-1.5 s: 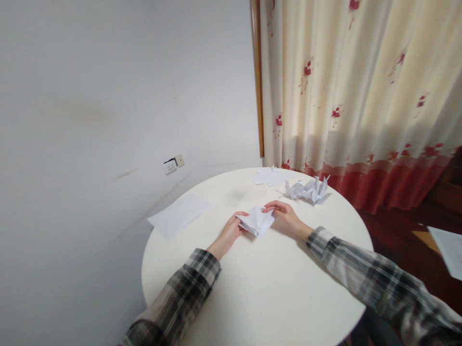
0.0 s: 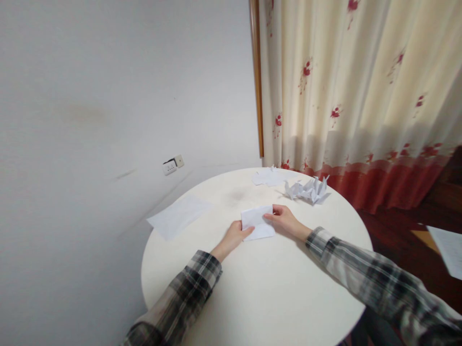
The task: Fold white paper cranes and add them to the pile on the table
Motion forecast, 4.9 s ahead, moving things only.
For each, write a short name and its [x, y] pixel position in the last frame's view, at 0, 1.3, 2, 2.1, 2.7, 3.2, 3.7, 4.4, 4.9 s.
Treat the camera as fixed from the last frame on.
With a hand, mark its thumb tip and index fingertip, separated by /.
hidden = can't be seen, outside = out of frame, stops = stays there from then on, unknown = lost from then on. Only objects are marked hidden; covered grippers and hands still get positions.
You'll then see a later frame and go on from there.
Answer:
partly folded white paper: [258, 222] [260, 225] [264, 236] [264, 239] [263, 248] [263, 243] [261, 238] [260, 232] [258, 228]
left hand: [255, 229]/[256, 224] [258, 228]/[258, 226] [257, 227]/[259, 229] [256, 227]/[259, 229] [260, 232]/[261, 233] [258, 227]/[258, 228] [255, 223]/[256, 224] [253, 222]/[255, 222] [251, 219]/[253, 220]
right hand: [265, 216]/[263, 214] [271, 209]/[275, 213] [269, 214]/[275, 217] [269, 216]/[274, 218] [263, 222]/[269, 227] [263, 225]/[267, 227] [264, 223]/[265, 225] [265, 218]/[267, 221] [265, 219]/[264, 217]

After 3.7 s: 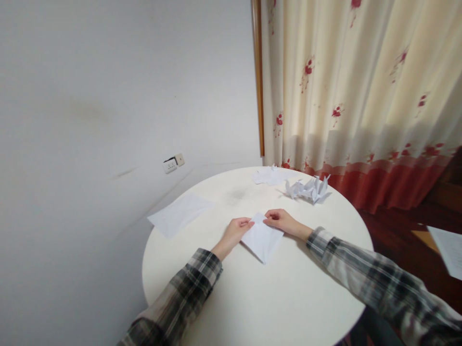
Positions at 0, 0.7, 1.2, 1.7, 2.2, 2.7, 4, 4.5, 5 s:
partly folded white paper: [261, 237] [261, 232] [259, 227] [259, 224] [259, 220] [258, 217] [257, 216] [262, 230] [260, 223]
left hand: [256, 223]/[257, 224] [254, 221]/[255, 222] [252, 218]/[254, 219] [252, 219]/[251, 216] [250, 219]/[251, 215] [252, 219]/[253, 216] [254, 222]/[254, 228] [255, 228]/[260, 225] [255, 225]/[260, 223]
right hand: [264, 223]/[266, 224] [266, 217]/[268, 221] [266, 218]/[264, 217] [267, 214]/[267, 213] [268, 215]/[266, 214] [268, 217]/[262, 211] [268, 219]/[267, 221] [272, 223]/[266, 223] [270, 221]/[265, 219]

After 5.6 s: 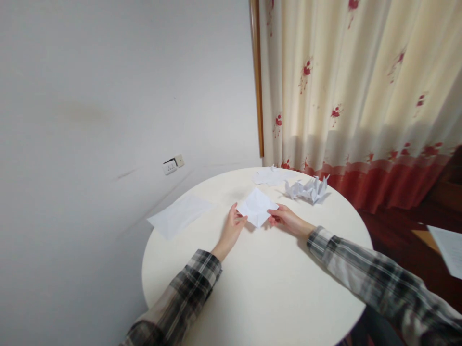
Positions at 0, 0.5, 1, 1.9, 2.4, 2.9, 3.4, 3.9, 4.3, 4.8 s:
partly folded white paper: [256, 208] [251, 211] [252, 210] [262, 231] [259, 226] [259, 223] [258, 220] [258, 218] [257, 217] [258, 213]
left hand: [245, 216]/[239, 204] [245, 214]/[249, 211] [246, 213]/[249, 210] [254, 222]/[258, 221] [253, 222]/[254, 218] [254, 224]/[253, 224] [260, 228]/[260, 232] [260, 229]/[260, 229] [258, 228]/[257, 230] [258, 229]/[255, 228]
right hand: [267, 212]/[267, 213] [266, 222]/[259, 213] [267, 218]/[264, 214] [265, 221]/[266, 217] [266, 224]/[264, 220] [266, 220]/[267, 220] stops

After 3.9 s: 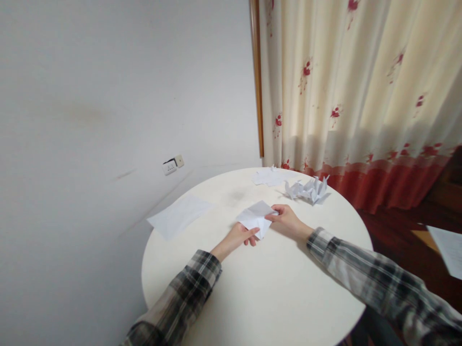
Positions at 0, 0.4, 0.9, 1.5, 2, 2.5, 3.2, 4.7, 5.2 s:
left hand: [260, 229]/[260, 230] [258, 229]/[257, 230] [258, 230]/[255, 229] [258, 229]/[255, 227] [259, 232]/[257, 220] [259, 229]/[257, 231] [254, 225]/[251, 221] [251, 227]/[258, 221] [260, 242]/[263, 228]
right hand: [267, 218]/[267, 217] [266, 221]/[264, 219] [266, 218]/[266, 216] [266, 219]/[265, 216] [265, 222]/[262, 224] [269, 212]/[267, 214] [268, 214]/[264, 214] [266, 220]/[264, 207] [264, 221]/[262, 209]

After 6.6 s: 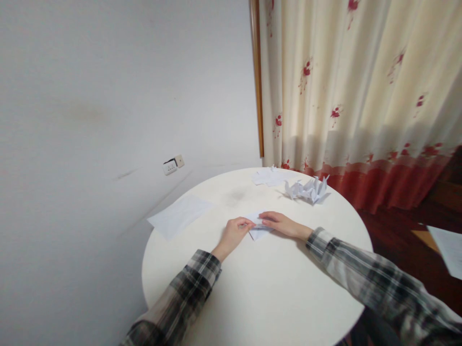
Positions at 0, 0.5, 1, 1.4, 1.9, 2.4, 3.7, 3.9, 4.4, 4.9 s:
left hand: [252, 224]/[255, 226] [251, 220]/[251, 225] [252, 221]/[254, 219] [250, 226]/[253, 224] [249, 221]/[248, 215] [248, 219]/[245, 215] [260, 236]/[264, 225] [260, 236]/[264, 224] [260, 235]/[262, 224] [258, 233]/[260, 217]
right hand: [263, 223]/[259, 218] [263, 235]/[257, 228] [263, 226]/[258, 228] [264, 224]/[259, 227] [266, 219]/[267, 230] [267, 215]/[266, 224] [265, 221]/[262, 220] [265, 220]/[263, 221] [266, 215]/[266, 217] [266, 213]/[264, 213]

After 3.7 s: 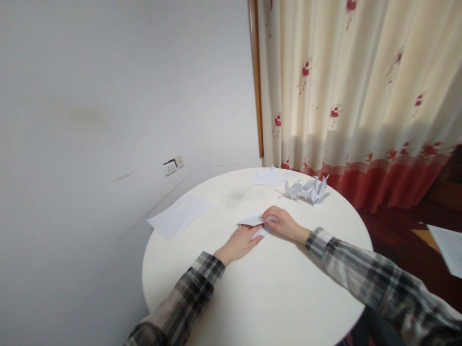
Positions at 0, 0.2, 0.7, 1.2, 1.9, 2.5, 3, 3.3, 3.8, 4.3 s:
left hand: [262, 238]/[265, 227] [262, 237]/[266, 226] [262, 237]/[264, 226] [260, 234]/[262, 218] [254, 231]/[255, 212] [258, 237]/[257, 215] [260, 235]/[260, 217] [263, 237]/[261, 218] [260, 235]/[266, 229] [260, 235]/[262, 235]

